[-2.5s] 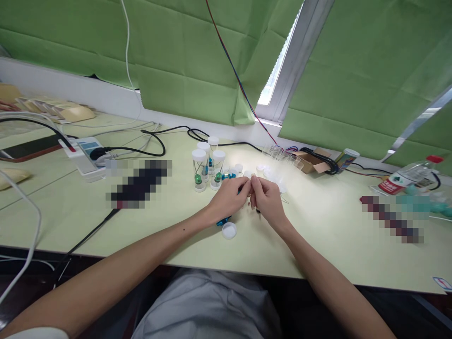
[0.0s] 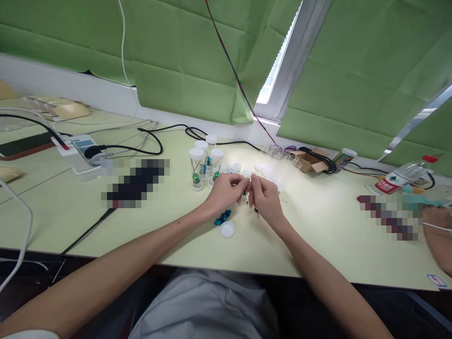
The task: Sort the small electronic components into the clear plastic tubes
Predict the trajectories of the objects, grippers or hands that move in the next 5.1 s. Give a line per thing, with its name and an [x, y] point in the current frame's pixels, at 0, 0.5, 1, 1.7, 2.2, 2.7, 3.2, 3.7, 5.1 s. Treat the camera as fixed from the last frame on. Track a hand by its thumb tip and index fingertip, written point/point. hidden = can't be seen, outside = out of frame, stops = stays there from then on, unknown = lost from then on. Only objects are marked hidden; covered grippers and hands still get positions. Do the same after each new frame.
left hand: [251, 179]/[248, 193] [249, 176]/[248, 184] [246, 173]/[245, 180] [249, 177]/[248, 176] [248, 180]/[248, 178] [246, 174]/[242, 172] [241, 172]/[243, 177] [248, 173]/[247, 176] [250, 173]/[245, 176]
right hand: [252, 175]/[251, 194] [253, 173]/[249, 194] [250, 173]/[247, 197] [260, 169]/[255, 185] [252, 178]/[252, 188] [251, 192]/[249, 197] [247, 194]/[244, 196] [248, 188]/[247, 187] [248, 192]/[245, 195]

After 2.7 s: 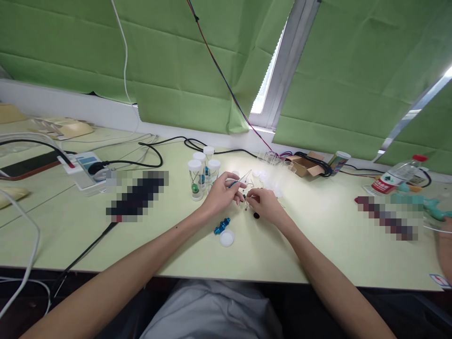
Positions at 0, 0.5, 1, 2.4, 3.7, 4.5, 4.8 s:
blue metallic bead component with metal pins: [233, 184] [238, 185] [240, 186] stops
small black round component: [256, 216] [256, 216] [256, 216] [256, 216] hidden [252, 187] [252, 186]
right hand: [250, 199]/[248, 204] [246, 201]/[244, 203] [246, 195]/[245, 194] [247, 199]/[244, 202] [248, 198]/[247, 199] [250, 188]/[251, 186] [253, 185]/[254, 183]

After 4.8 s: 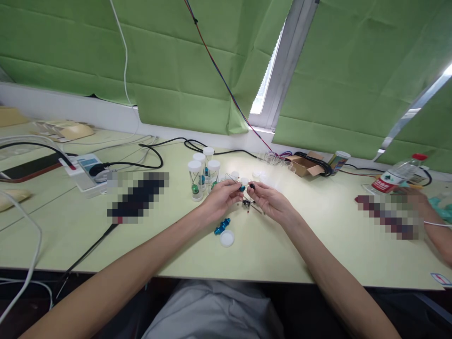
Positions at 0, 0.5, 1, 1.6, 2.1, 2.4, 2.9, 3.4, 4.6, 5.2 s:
left hand: [243, 183]/[241, 186] [243, 183]/[240, 185] [248, 184]/[241, 186] [249, 185]/[245, 186] [249, 188]/[249, 185] [250, 188]/[248, 183] [249, 187]/[245, 183] [249, 189]/[244, 183] [251, 188]/[246, 184] [254, 194]/[250, 190]
right hand: [253, 185]/[254, 183] [248, 188]/[247, 187] [247, 190]/[247, 190] [248, 189]/[249, 190] [249, 187]/[247, 189] [249, 185]/[248, 188] [248, 188]/[247, 186] [248, 188]/[248, 189] [250, 183]/[249, 189] [248, 183]/[251, 195]

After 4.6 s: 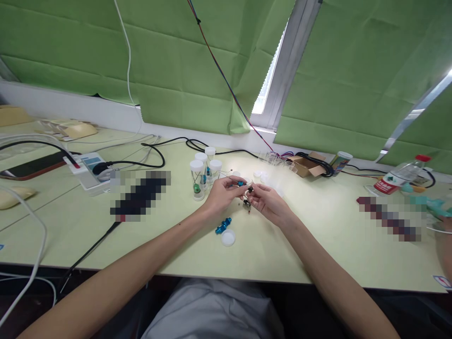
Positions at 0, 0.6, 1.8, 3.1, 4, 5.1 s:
right hand: [251, 183]/[250, 189] [250, 183]/[252, 195] [250, 180]/[253, 194] [250, 181]/[254, 193] [250, 178]/[250, 199] [250, 179]/[251, 196]

